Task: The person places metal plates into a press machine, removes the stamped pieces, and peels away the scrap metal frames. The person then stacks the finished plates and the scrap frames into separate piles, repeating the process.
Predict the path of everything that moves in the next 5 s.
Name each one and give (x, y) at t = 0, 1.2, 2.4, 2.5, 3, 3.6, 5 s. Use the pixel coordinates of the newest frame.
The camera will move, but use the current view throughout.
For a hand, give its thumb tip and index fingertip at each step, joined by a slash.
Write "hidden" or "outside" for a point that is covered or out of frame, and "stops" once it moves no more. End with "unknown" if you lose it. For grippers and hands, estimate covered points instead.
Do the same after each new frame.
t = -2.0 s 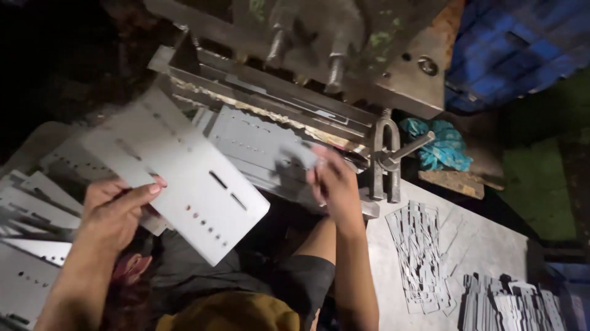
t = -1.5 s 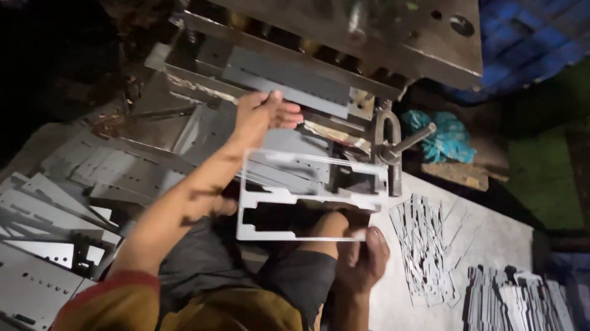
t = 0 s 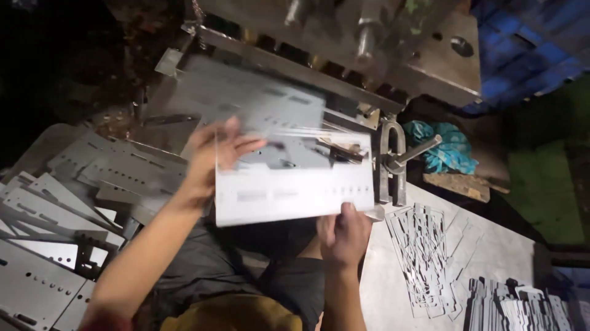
grey perforated metal plate: (295, 177) (260, 193) (295, 101) (295, 101) (335, 178) hidden hidden
grey perforated metal plate: (251, 106) (294, 99) (300, 238) (282, 208) (292, 95) (294, 105) hidden
grey perforated metal plate: hidden hidden hidden hidden hidden (274, 157) (276, 118)
left hand: (223, 126)/(239, 130) (237, 200)/(256, 183) (272, 215)/(299, 200) (252, 204)/(275, 181) (269, 96)/(276, 102) (286, 178)/(296, 163) (266, 141)/(273, 151)
right hand: (350, 201)/(333, 210) (339, 155)/(327, 153) (330, 185)/(321, 186) (327, 147)/(313, 146) (371, 223)/(372, 221) (397, 280)/(391, 267) unknown

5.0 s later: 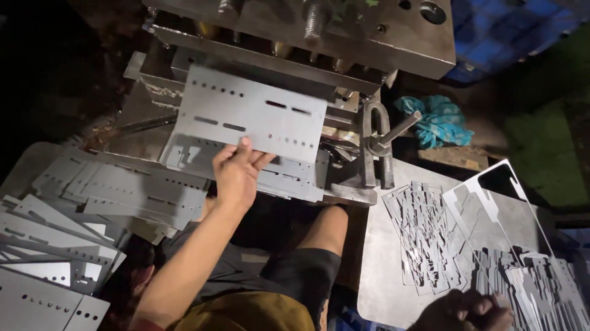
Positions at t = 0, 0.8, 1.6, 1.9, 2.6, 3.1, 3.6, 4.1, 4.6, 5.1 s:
grey perforated metal plate: (253, 112) (269, 91) (269, 91) (273, 80) (286, 220) (251, 208) (265, 85) (269, 92) (262, 96) (408, 228)
grey perforated metal plate: hidden (261, 153) (186, 144) (169, 141) (270, 90) (270, 90) (272, 181) (293, 230) (223, 167) (268, 89)
left hand: (246, 137)/(254, 147) (286, 177)/(291, 157) (184, 161)/(186, 141) (157, 169)/(169, 173) (285, 157)/(300, 179) (220, 198)/(243, 185) (232, 102)/(247, 98) (290, 186)/(311, 192) (201, 179)/(208, 152) (255, 84)/(263, 99)

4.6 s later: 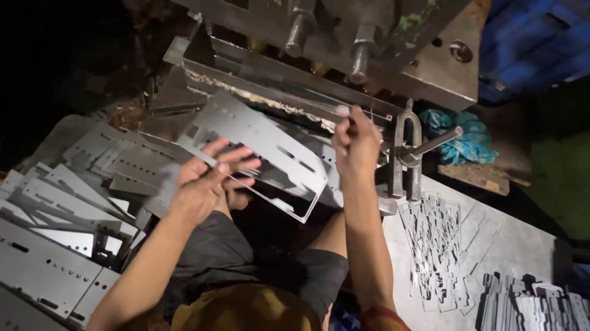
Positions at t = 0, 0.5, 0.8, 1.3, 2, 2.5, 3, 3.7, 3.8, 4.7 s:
grey perforated metal plate: (300, 89) (431, 239) hidden hidden hidden hidden hidden hidden hidden hidden
grey perforated metal plate: (254, 156) (306, 83) (306, 83) (306, 83) (306, 83) (306, 83) (306, 83) (469, 242) (470, 237) hidden
grey perforated metal plate: hidden hidden (286, 149) (286, 149) (286, 149) (285, 138) (224, 180) (303, 82) stops
grey perforated metal plate: hidden hidden hidden hidden hidden hidden hidden hidden (292, 147) (200, 167)
left hand: (228, 165)/(236, 140) (290, 77)/(295, 93) (288, 186)/(305, 160) (283, 197)/(320, 145) (273, 159)/(290, 142) (293, 145)/(310, 129) (208, 195)/(211, 183) (305, 138)/(313, 122) (299, 180)/(317, 136) (184, 192)/(188, 179)
right hand: (360, 115)/(341, 121) (441, 282)/(439, 281) (435, 284)/(419, 275) (353, 222)/(348, 215) (343, 229)/(337, 224) (347, 235)/(340, 228) (352, 124)/(335, 121) (482, 308)/(456, 306) (489, 316)/(455, 294) (339, 106)/(327, 121)

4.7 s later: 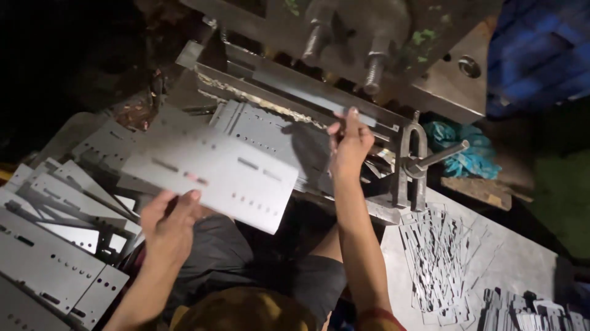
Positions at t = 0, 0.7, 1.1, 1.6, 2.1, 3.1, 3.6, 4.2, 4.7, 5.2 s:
grey perforated metal plate: (313, 95) (319, 230) (281, 197) (268, 137) (313, 101) (306, 99) (337, 166) hidden hidden hidden
grey perforated metal plate: (212, 170) (316, 101) (316, 101) (307, 121) (305, 175) (254, 206) (291, 96) (312, 99) stops
grey perforated metal plate: hidden hidden hidden hidden hidden hidden hidden (298, 155) (231, 146) (214, 128)
left hand: (195, 194)/(200, 181) (336, 178)/(346, 193) (261, 197)/(279, 179) (251, 134)/(254, 110) (288, 114)/(296, 106) (230, 213)/(249, 194) (263, 116)/(269, 95) (283, 195)/(310, 165) (233, 180)/(240, 150) (192, 154)/(193, 147)
right hand: (348, 117)/(336, 131) (372, 243)/(360, 249) (349, 141)/(340, 134) (365, 154)/(351, 157) (356, 205)/(348, 211) (345, 171)/(337, 160) (363, 207)/(364, 221) (435, 296)/(414, 281) (351, 184)/(344, 178) (365, 160)/(347, 165)

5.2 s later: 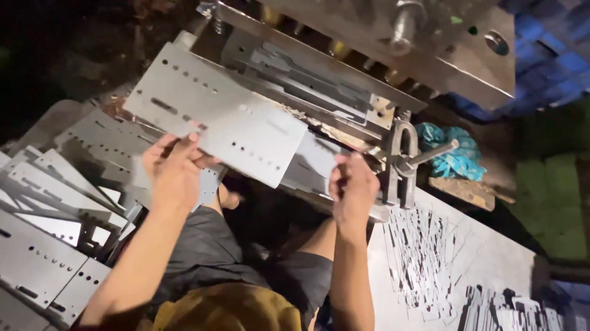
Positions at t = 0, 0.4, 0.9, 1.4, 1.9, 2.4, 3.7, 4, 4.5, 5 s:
grey perforated metal plate: (309, 87) (306, 116) (512, 262) hidden hidden hidden hidden hidden hidden hidden
grey perforated metal plate: (216, 115) (259, 102) (321, 92) (321, 92) (312, 133) (323, 226) (316, 99) (316, 99) (336, 189) hidden
grey perforated metal plate: hidden hidden (300, 150) (264, 134) (235, 94) (322, 95) (321, 233) (282, 204) (315, 96) (312, 99)
grey perforated metal plate: hidden hidden hidden (316, 152) (316, 152) (316, 152) (316, 152) (316, 152) (316, 152) (291, 155)
left hand: (192, 140)/(193, 134) (244, 138)/(240, 122) (321, 174)/(325, 141) (228, 158)/(226, 143) (226, 129)/(233, 125) (329, 171)/(342, 193) (320, 204)/(334, 214) (255, 199)/(278, 180) (297, 92)/(302, 96) (256, 194)/(291, 171)
right hand: (364, 153)/(345, 158) (363, 150)/(353, 158) (490, 327)/(469, 312) (360, 235)/(349, 229) (349, 171)/(343, 189) (378, 235)/(363, 234) (371, 229)/(360, 229) (335, 151)/(326, 150) (382, 238)/(389, 237) (415, 289)/(398, 276)

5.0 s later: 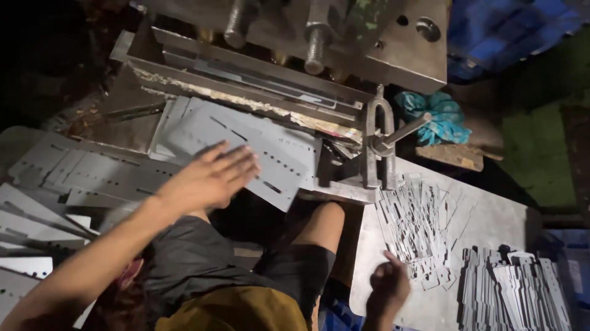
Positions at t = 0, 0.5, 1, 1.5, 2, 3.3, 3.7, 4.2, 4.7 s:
grey perforated metal plate: (267, 85) (269, 86) (351, 215) (418, 219) (465, 248) hidden hidden hidden hidden
grey perforated metal plate: (238, 154) (151, 141) (252, 75) (208, 139) (265, 77) (269, 176) (279, 232) (226, 197) (260, 79)
grey perforated metal plate: hidden hidden hidden hidden (253, 148) (217, 86) (261, 83) (261, 83) (266, 187)
left hand: (226, 196)/(258, 165) (148, 162)/(154, 164) (247, 97)/(259, 110) (190, 168)/(200, 172) (276, 133)/(277, 122) (204, 118)/(218, 124) (282, 133)/(297, 153) (193, 196)/(212, 167) (231, 83)/(243, 82)
right hand: (404, 263)/(387, 252) (309, 111)/(300, 114) (388, 264)/(379, 264) (451, 285)/(435, 284) (440, 278)/(430, 271) (312, 192)/(314, 200) (342, 241)/(326, 232) (298, 119)/(286, 117) (330, 205)/(324, 218)

